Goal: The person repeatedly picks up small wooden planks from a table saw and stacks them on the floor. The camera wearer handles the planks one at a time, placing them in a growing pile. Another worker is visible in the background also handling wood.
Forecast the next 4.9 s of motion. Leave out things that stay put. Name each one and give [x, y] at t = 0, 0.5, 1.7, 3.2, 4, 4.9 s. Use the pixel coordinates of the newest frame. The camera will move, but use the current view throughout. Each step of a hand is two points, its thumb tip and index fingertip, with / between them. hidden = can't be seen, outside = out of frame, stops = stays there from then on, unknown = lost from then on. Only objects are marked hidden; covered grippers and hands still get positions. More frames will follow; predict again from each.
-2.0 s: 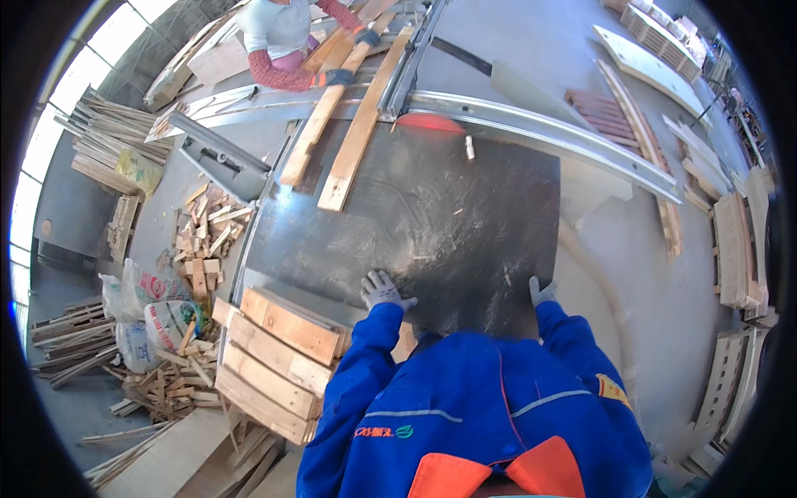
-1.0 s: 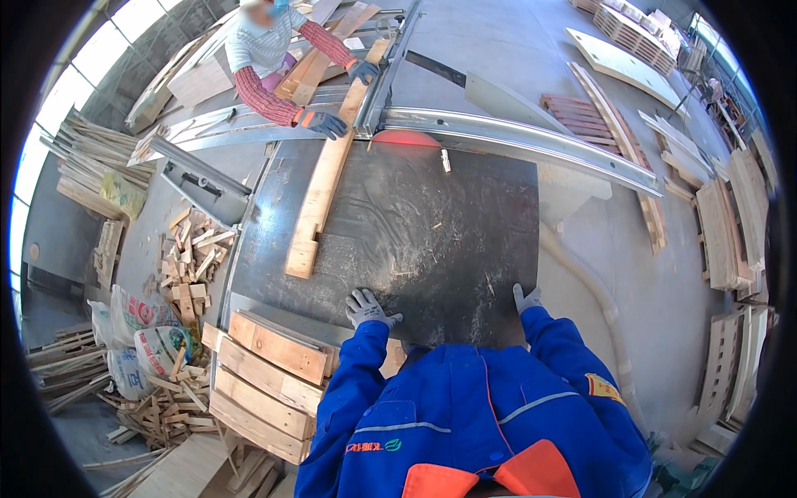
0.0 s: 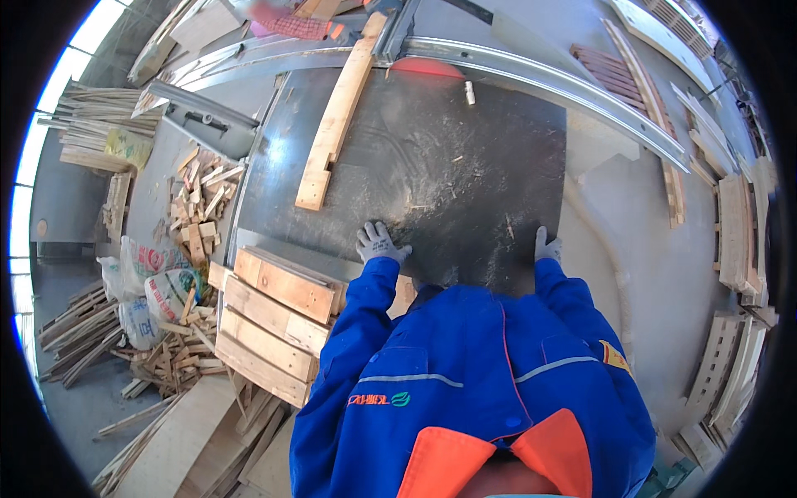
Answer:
pale notched wooden planks (stacked pair): [325, 149] [359, 124] [414, 174] [245, 340] [267, 345] [267, 345]
left hand: [408, 250]/[373, 221] [368, 149]/[330, 124] [419, 219]/[386, 192] [271, 330]/[247, 354] [238, 337]/[206, 348] [416, 270]/[382, 239]
right hand: [539, 227]/[557, 237] [542, 235]/[556, 246] [535, 233]/[553, 239] [541, 217]/[559, 210] [540, 223]/[559, 215] [531, 227]/[556, 216]

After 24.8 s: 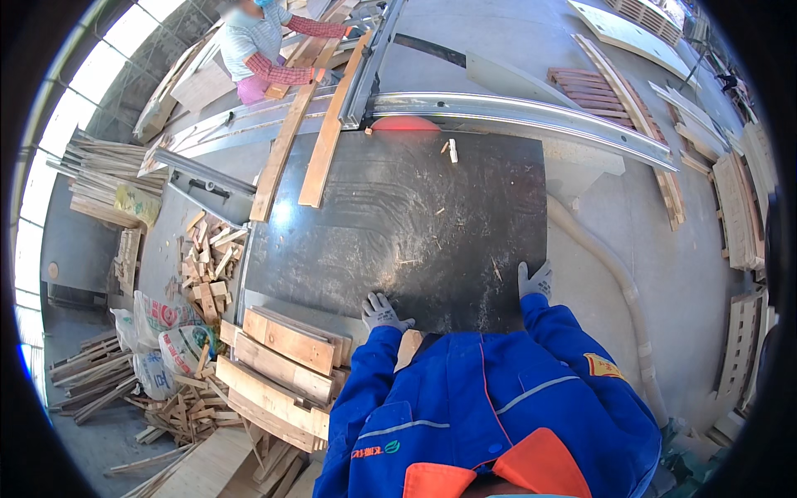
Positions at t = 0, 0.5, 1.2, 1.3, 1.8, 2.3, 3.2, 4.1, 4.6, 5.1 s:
thin tan wooden planks (stacked pair): [270, 179] [270, 179] [270, 179] [270, 179] [270, 179] [270, 179] [270, 179] [502, 160] [508, 201] [250, 349]
left hand: [412, 322]/[377, 293] [412, 321]/[378, 293] [412, 322]/[378, 293] [412, 322]/[377, 293] [412, 322]/[377, 293] [411, 322]/[377, 293] [387, 242]/[350, 219] [415, 261]/[403, 224] [423, 291]/[405, 256] [323, 328]/[271, 326]

